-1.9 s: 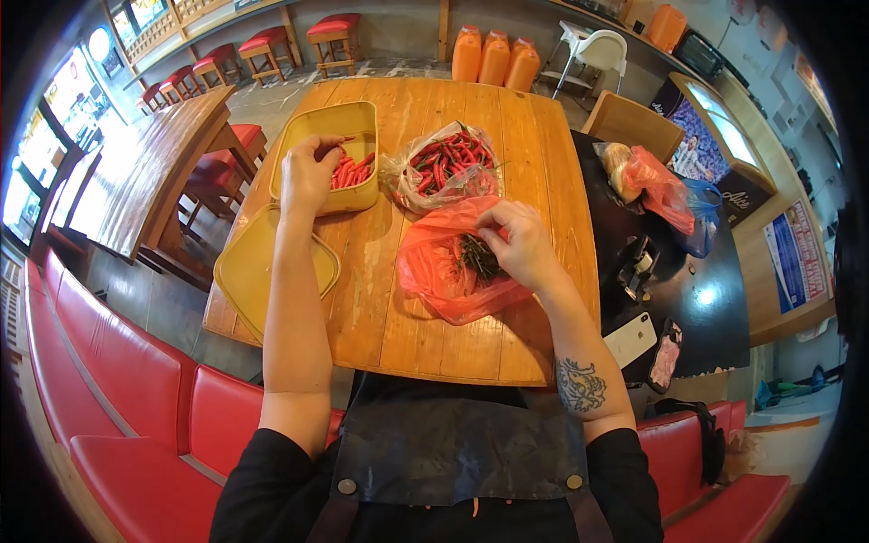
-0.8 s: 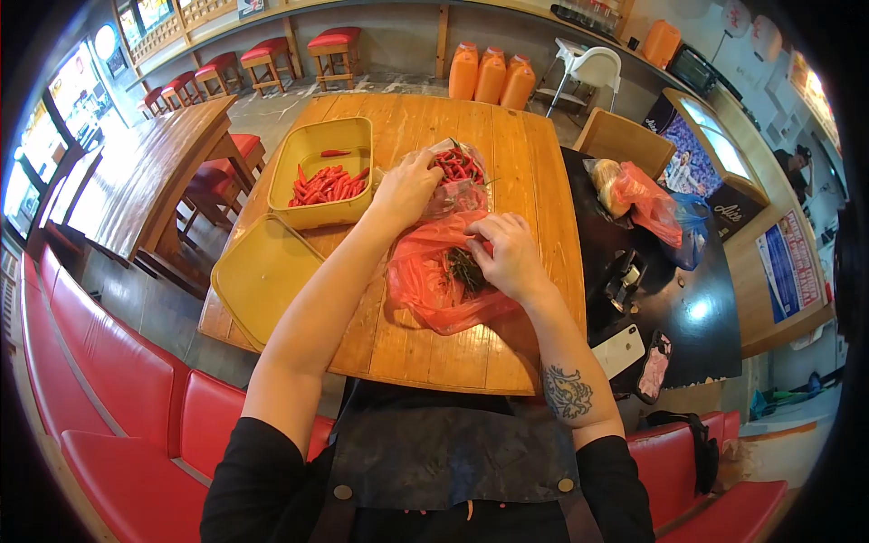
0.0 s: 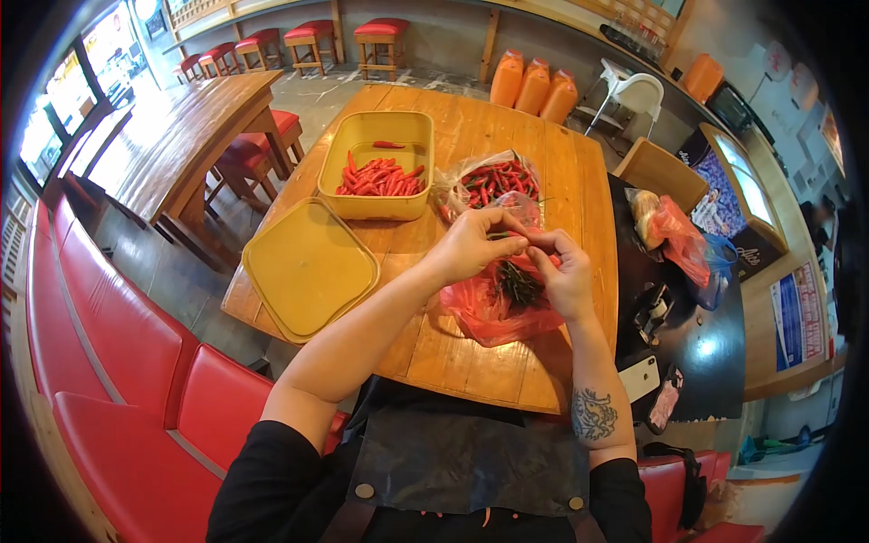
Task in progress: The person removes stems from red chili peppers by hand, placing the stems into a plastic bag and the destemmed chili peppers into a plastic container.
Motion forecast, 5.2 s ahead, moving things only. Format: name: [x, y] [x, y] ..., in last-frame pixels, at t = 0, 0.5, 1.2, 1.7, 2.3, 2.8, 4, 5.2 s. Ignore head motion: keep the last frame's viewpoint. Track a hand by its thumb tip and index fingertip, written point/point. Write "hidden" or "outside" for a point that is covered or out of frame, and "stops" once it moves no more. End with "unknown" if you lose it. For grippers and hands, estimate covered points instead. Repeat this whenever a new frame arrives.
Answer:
red chili pepper: [505, 235] [507, 230] [509, 244] [511, 250] [484, 210] hidden hidden hidden
left hand: [522, 241]/[522, 232] [519, 234]/[521, 221] [515, 251]/[511, 240] [515, 254]/[517, 244] [501, 224]/[504, 214] [389, 145]/[391, 124] [511, 226]/[506, 217] [519, 251]/[518, 240]
right hand: [528, 249]/[529, 241] [532, 248]/[535, 244] [532, 247]/[532, 242] [532, 252]/[530, 250] [546, 261]/[544, 258] [522, 264]/[520, 256] [524, 250]/[529, 232] [533, 248]/[536, 243]

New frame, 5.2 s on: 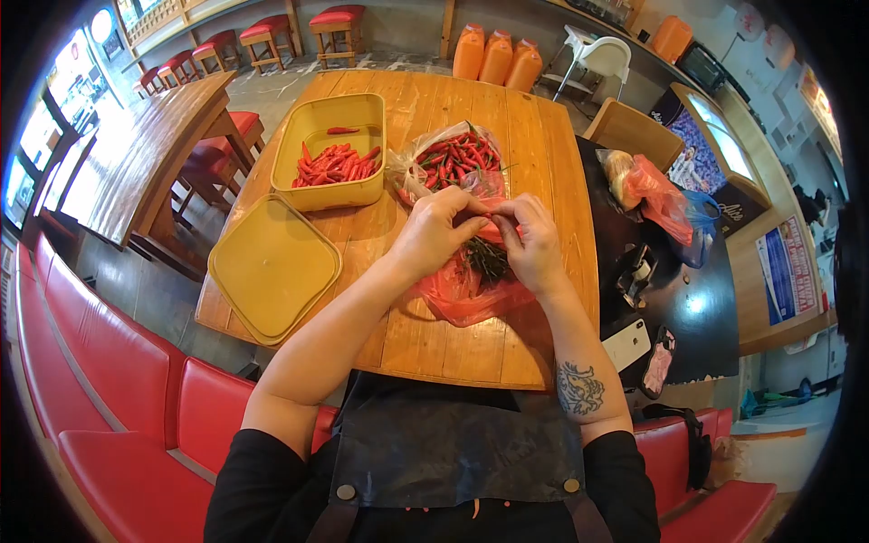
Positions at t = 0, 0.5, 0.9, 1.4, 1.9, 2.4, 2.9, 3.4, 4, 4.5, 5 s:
red chili pepper: hidden hidden hidden hidden [421, 160] [495, 191] [485, 209] [481, 214] [479, 218] hidden hidden
left hand: [482, 224]/[480, 211] [472, 226]/[479, 220] [343, 147]/[350, 135] [442, 190]/[447, 178] [433, 161]/[432, 162] [490, 231]/[490, 220] [483, 222]/[486, 207] [485, 222]/[486, 206] [477, 223]/[484, 214] [344, 144]/[350, 134] [431, 173]/[439, 163]
right hand: [497, 219]/[500, 213] [493, 231]/[495, 225] [486, 235]/[488, 231] [475, 247]/[483, 241] [479, 241]/[487, 237] [504, 206]/[497, 203] [493, 222]/[491, 218] [500, 216]/[502, 211] [499, 226]/[499, 220] [491, 230]/[489, 226] [490, 230]/[487, 225]

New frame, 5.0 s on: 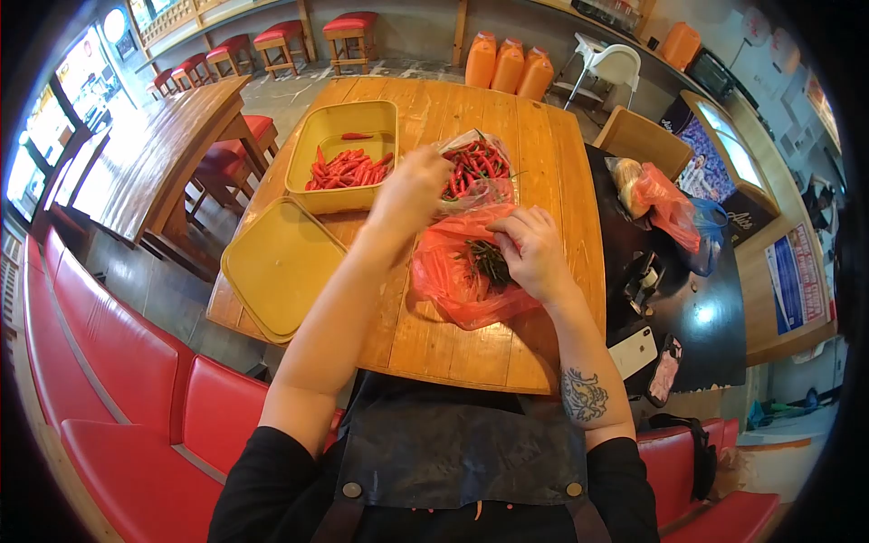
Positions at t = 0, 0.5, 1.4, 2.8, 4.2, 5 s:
left hand: [441, 180]/[450, 170] [451, 193]/[449, 179] [490, 223]/[490, 212] [362, 153]/[361, 142] [492, 217]/[499, 203] [496, 224]/[491, 211]
right hand: [499, 235]/[496, 230] [494, 238]/[496, 233] [508, 225]/[509, 214] [502, 232]/[503, 228] [510, 218]/[514, 202] [509, 221]/[517, 222]

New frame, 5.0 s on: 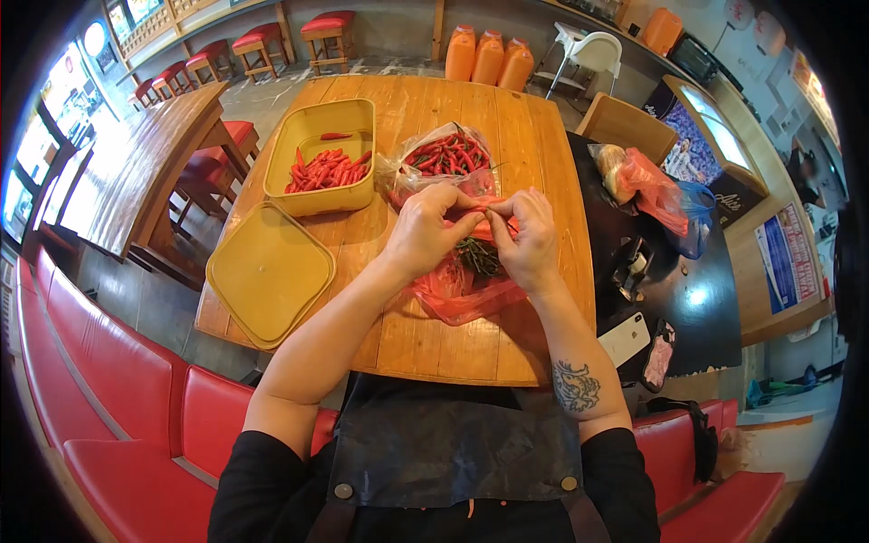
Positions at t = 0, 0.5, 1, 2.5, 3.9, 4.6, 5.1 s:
red chili pepper: hidden hidden hidden hidden [472, 207] [467, 225] hidden
left hand: [477, 217]/[471, 204] [480, 213]/[470, 205] [348, 142]/[345, 129] [420, 171]/[423, 158] [475, 214]/[475, 200] [468, 228]/[472, 221] [332, 149]/[338, 132]
right hand: [490, 213]/[497, 214] [490, 212]/[503, 217] [487, 218]/[491, 217] [469, 238]/[481, 232] [488, 213]/[493, 204] [483, 232]/[486, 228] [475, 242]/[475, 234]

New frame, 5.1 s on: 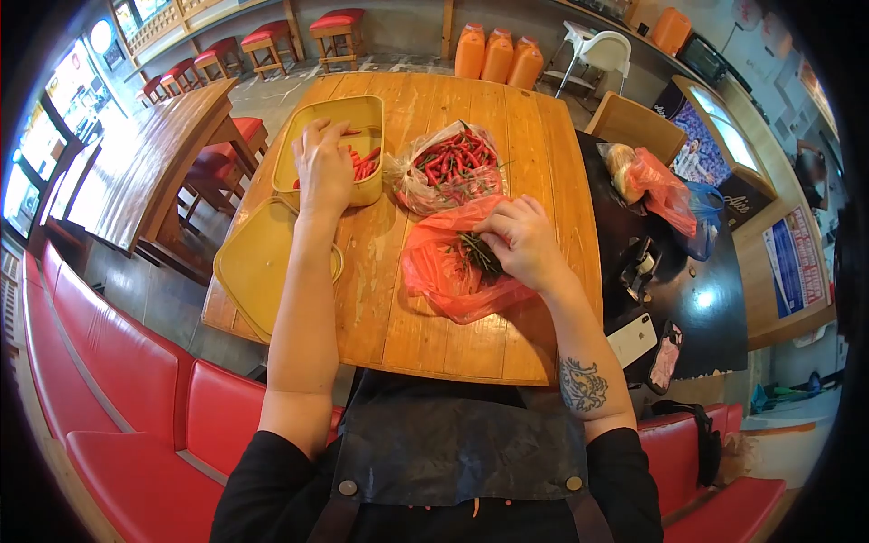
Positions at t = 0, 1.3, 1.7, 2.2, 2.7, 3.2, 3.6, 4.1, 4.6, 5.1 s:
red chili pepper: hidden [479, 208] [477, 209] [439, 184] hidden hidden hidden hidden hidden hidden
red chili pepper: hidden hidden hidden hidden hidden hidden [425, 175] [460, 191] [475, 202] [479, 208]
left hand: [340, 144]/[347, 128] [480, 215]/[478, 204] [485, 215]/[479, 203] [465, 189]/[461, 184] [352, 136]/[349, 128] [421, 182]/[421, 172] [427, 184]/[421, 175] [482, 209]/[476, 197] [474, 203]/[469, 192] [477, 214]/[477, 202]
right hand: [482, 239]/[483, 231] [495, 217]/[496, 208] [497, 214]/[508, 216] [515, 201]/[527, 211] [485, 235]/[486, 232] [478, 234]/[481, 230] [475, 241]/[477, 233] [489, 215]/[490, 187] [496, 214]/[495, 203] [499, 215]/[499, 208]

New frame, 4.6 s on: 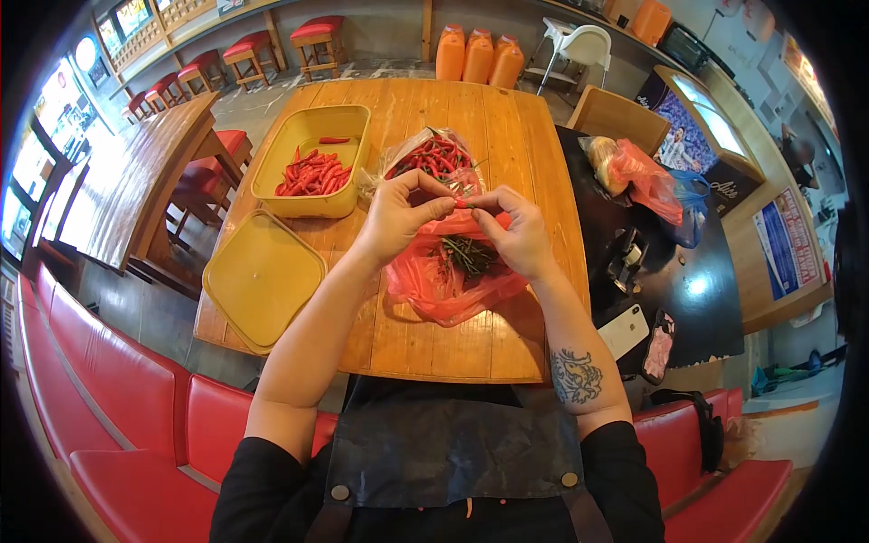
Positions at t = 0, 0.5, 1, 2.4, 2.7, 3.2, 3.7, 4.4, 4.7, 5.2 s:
red chili pepper: hidden hidden hidden hidden hidden [400, 127] [453, 206] [445, 212] [451, 212] [374, 161]
left hand: [451, 204]/[446, 194] [455, 215]/[454, 203] [458, 217]/[451, 206] [360, 154]/[363, 138] [428, 163]/[435, 148] [418, 123]/[420, 125] [459, 205]/[461, 197] [464, 217]/[460, 208] [465, 214]/[459, 208] [385, 158]/[389, 141]
right hand: [473, 214]/[472, 203] [477, 215]/[477, 208] [476, 213]/[484, 212] [456, 248]/[457, 243] [456, 250]/[457, 245] [468, 228]/[468, 217] [468, 216]/[467, 189] [473, 214]/[480, 210] [476, 212]/[483, 212] [480, 209]/[483, 206]

